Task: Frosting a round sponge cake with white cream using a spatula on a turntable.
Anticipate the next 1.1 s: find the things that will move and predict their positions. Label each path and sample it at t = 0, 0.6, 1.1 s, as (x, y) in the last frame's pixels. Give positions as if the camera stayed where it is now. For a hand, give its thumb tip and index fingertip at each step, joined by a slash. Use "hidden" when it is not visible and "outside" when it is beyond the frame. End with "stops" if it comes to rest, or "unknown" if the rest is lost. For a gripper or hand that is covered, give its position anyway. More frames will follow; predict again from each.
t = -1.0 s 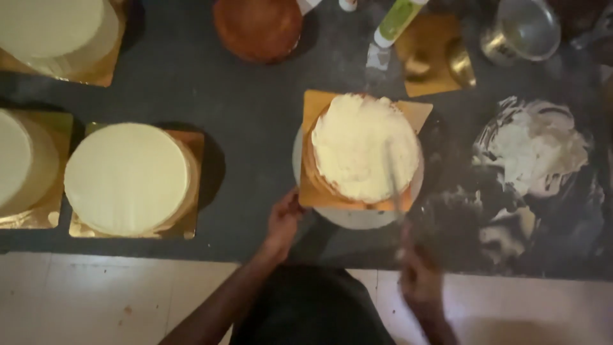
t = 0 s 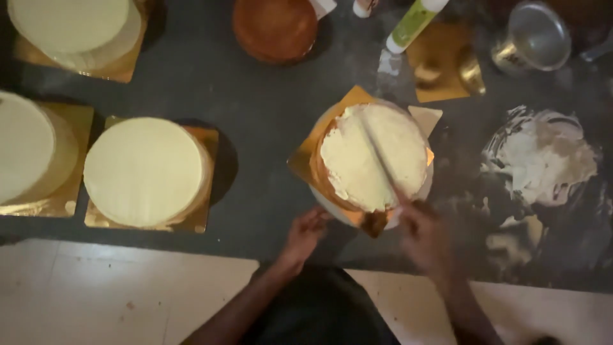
long metal icing spatula: (386, 172) (423, 248) (385, 239)
left hand: (322, 224)/(328, 206) (310, 227)/(317, 216) (308, 205)/(319, 192)
right hand: (407, 230)/(400, 206) (412, 272)/(414, 249) (414, 282)/(414, 255)

